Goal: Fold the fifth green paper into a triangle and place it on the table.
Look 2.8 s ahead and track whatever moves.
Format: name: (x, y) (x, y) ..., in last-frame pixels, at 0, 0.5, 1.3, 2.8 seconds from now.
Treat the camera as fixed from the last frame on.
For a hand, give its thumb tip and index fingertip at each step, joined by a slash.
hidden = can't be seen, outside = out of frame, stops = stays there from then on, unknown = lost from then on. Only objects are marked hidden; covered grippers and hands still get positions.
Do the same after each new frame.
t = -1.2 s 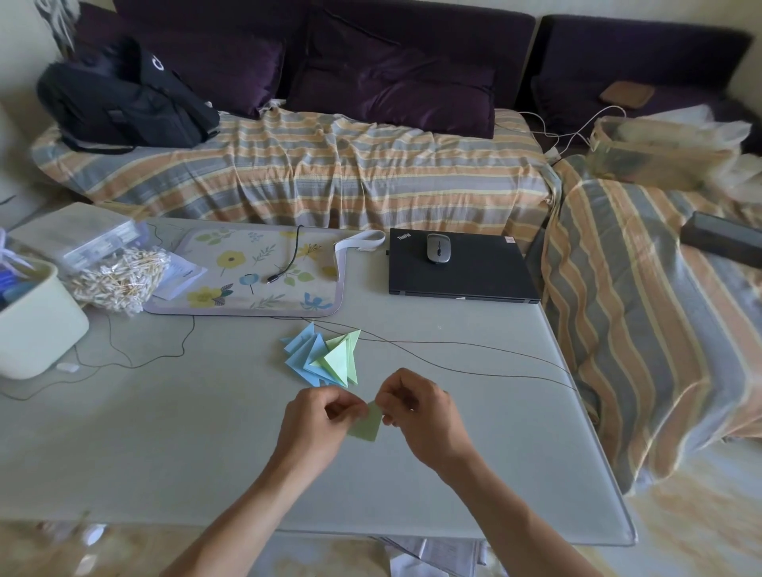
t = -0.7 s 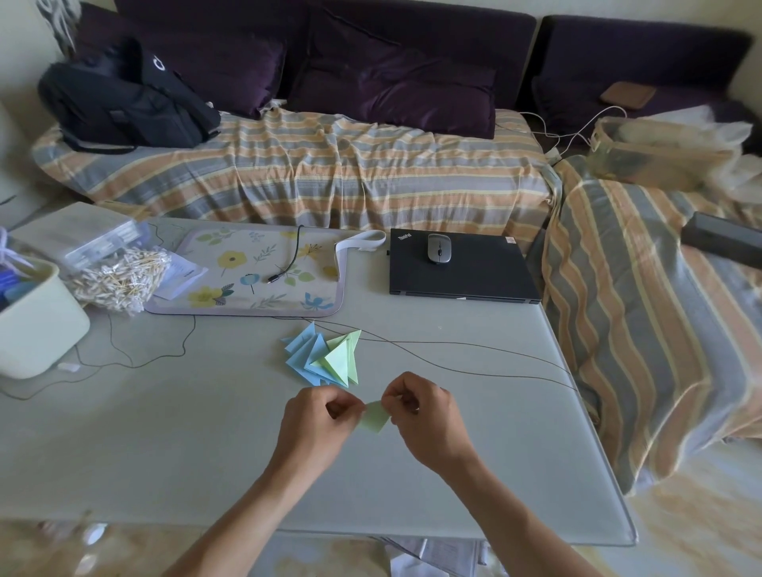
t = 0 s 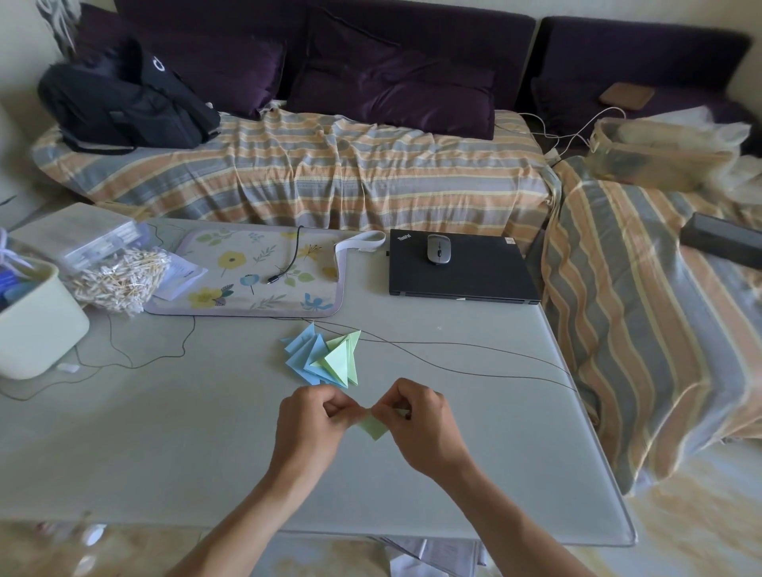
green folded paper: (374, 425) (375, 429) (367, 405) (340, 363)
left hand: (365, 412)/(361, 415) (370, 413)/(364, 417) (356, 395)/(347, 414) (284, 366)/(287, 366)
right hand: (382, 408)/(386, 417) (379, 410)/(379, 417) (396, 400)/(392, 405) (367, 350)/(358, 356)

